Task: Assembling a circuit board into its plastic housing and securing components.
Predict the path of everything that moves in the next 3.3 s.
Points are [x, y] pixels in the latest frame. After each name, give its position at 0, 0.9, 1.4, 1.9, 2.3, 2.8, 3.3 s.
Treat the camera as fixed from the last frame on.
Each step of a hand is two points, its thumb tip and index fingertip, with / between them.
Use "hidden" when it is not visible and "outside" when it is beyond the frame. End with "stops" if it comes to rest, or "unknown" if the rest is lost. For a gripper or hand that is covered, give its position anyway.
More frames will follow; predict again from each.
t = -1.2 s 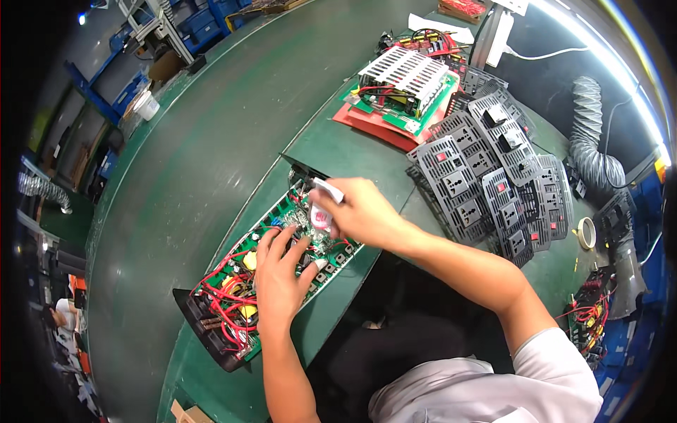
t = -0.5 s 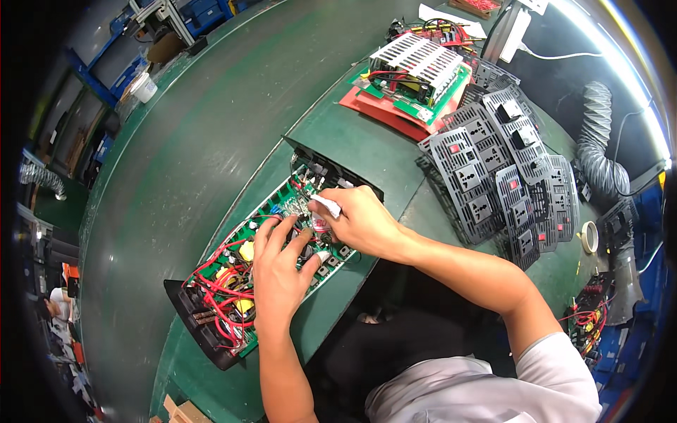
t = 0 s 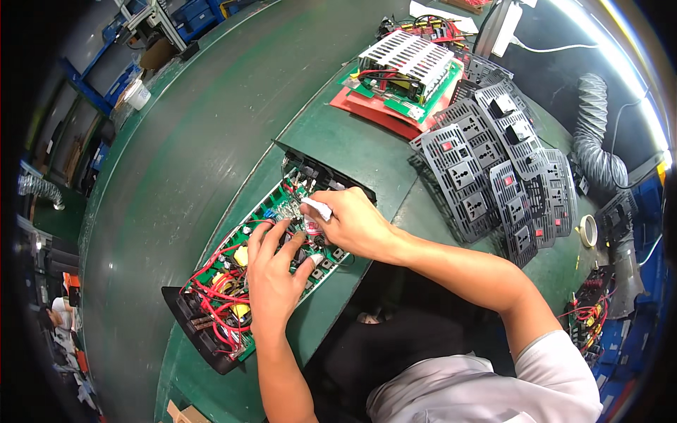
right hand: [307, 211]/[314, 216] [306, 216]/[309, 217] [309, 215]/[309, 215] [316, 219]/[309, 214] [317, 225]/[304, 218] [305, 215]/[307, 214] [309, 221]/[308, 215]

